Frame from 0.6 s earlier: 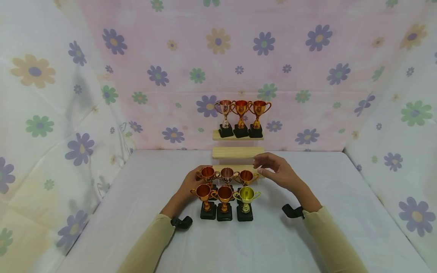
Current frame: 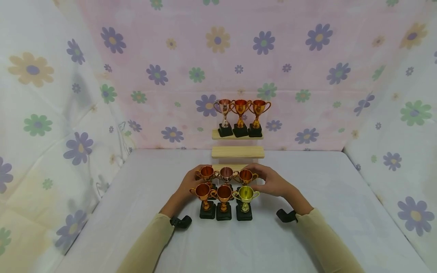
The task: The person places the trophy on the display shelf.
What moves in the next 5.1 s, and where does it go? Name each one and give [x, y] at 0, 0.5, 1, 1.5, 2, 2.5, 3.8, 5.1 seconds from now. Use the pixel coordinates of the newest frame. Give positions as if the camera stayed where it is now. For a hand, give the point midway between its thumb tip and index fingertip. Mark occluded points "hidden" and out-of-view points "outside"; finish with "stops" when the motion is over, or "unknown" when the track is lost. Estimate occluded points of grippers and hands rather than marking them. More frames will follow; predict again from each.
small orange-gold trophy: [244, 182] [245, 182] [246, 181] [249, 175] [248, 164] [245, 150] [229, 141] [223, 138]
right hand: [241, 179] [240, 182] [241, 180] [243, 172] [242, 160] [239, 145] [224, 138] [218, 135]

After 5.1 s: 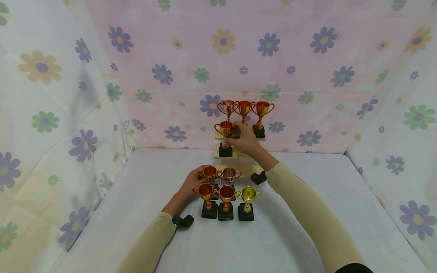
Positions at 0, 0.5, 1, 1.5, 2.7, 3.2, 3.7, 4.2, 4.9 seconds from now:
right hand: [221, 135] [222, 136] [222, 136] [231, 134] [247, 163] [246, 173] [245, 192] [243, 201] [242, 202]

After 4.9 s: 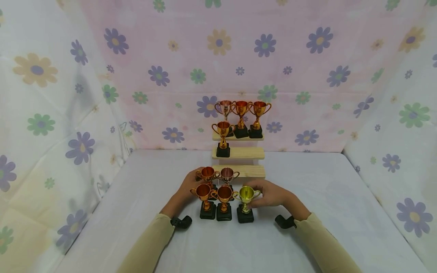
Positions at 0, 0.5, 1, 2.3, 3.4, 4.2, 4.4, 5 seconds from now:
small yellow-gold trophy: [246, 203] [249, 202] [252, 190] [251, 148] [244, 142] [241, 140] stops
right hand: [240, 203] [243, 201] [247, 190] [246, 147] [241, 140] [239, 140] [239, 141] [241, 151]

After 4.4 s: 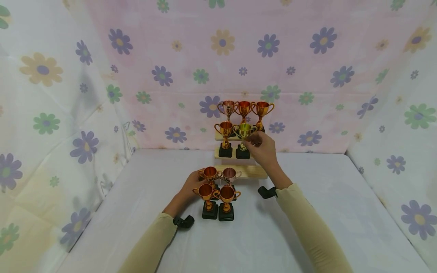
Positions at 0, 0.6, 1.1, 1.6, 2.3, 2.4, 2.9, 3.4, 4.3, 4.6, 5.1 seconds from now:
small rose-silver trophy: [229, 181] [229, 181] [229, 181] [232, 184] [231, 184] [232, 184] [236, 182] [242, 175] [253, 161] [258, 156] [261, 150]
right hand: [241, 141] [244, 151] [235, 165] [231, 170] [225, 182] [225, 182] [230, 176] [238, 168] [251, 154] [255, 150] [259, 143]

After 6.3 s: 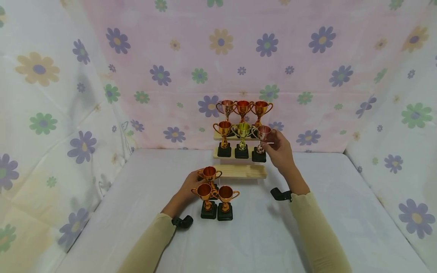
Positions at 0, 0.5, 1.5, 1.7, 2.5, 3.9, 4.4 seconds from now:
small copper-orange trophy: [225, 202] [225, 202] [225, 202] [225, 202] [225, 202] [229, 198] [233, 190]
right hand: [258, 138] [258, 141] [257, 155] [254, 158] [222, 194] [223, 193] [228, 186]

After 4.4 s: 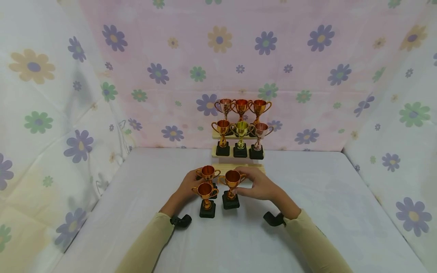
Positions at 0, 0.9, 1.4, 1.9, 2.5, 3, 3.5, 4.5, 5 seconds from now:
small copper-orange trophy: [231, 189] [231, 175] [232, 170] [232, 166] [232, 159] [229, 156] [226, 157] stops
right hand: [226, 185] [226, 170] [227, 165] [227, 160] [228, 155] [226, 153] [223, 155] [230, 152] [233, 150]

